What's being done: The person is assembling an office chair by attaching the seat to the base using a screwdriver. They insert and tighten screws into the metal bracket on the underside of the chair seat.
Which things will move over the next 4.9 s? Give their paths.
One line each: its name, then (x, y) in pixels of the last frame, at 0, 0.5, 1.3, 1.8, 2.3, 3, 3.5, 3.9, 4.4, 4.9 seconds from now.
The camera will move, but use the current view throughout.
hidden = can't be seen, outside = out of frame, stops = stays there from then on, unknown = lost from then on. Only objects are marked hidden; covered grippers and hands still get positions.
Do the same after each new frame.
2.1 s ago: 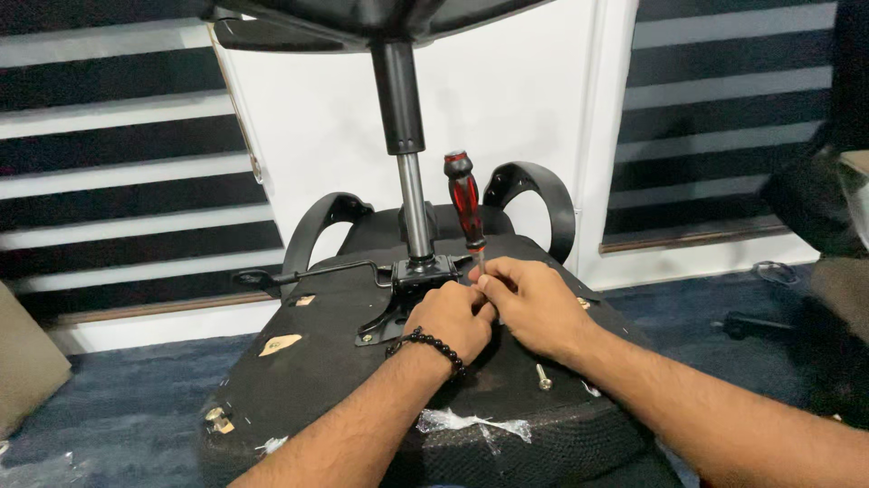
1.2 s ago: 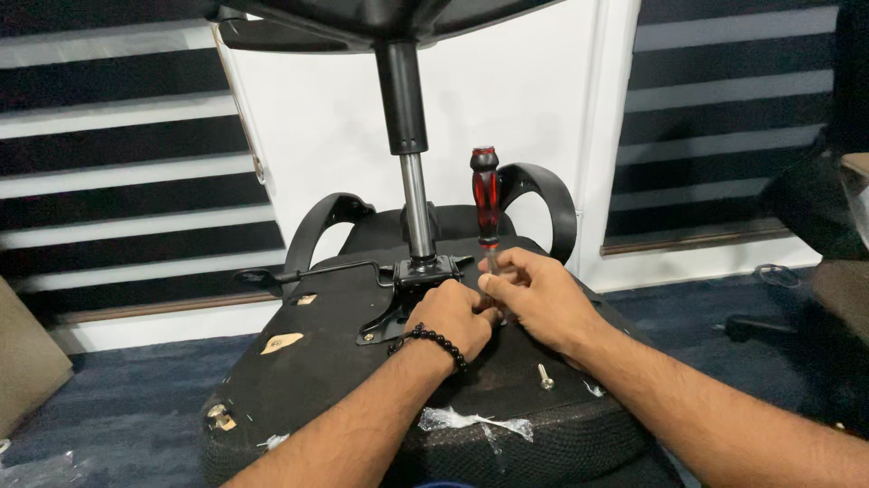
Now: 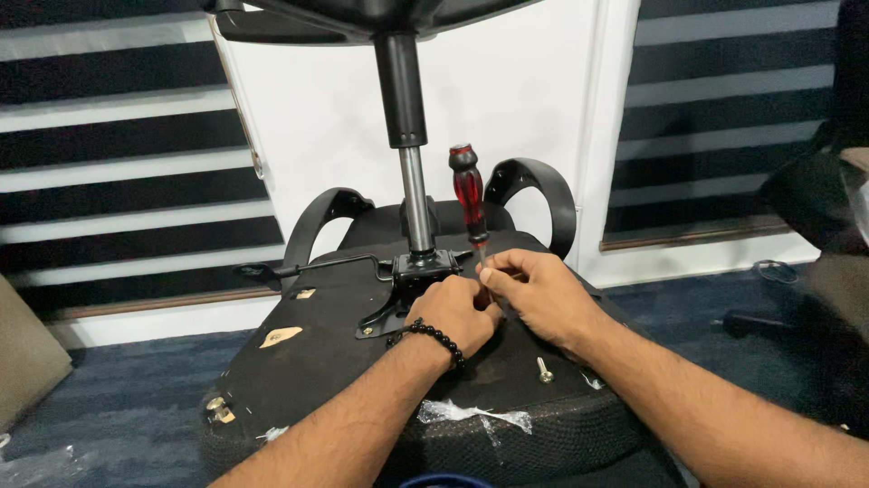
red and black screwdriver: (474, 221) (490, 219) (501, 224) (511, 219) (500, 219) (503, 220) (497, 220) (495, 219) (499, 221) (486, 221)

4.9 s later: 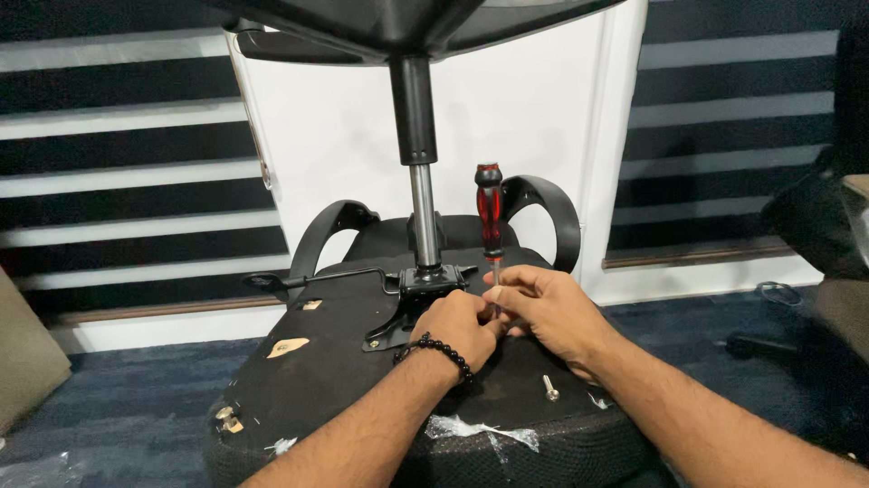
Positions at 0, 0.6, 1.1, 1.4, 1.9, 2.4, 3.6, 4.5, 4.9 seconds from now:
red and black screwdriver: (492, 236) (499, 236) (494, 237) (489, 241) (517, 238) (508, 234) stops

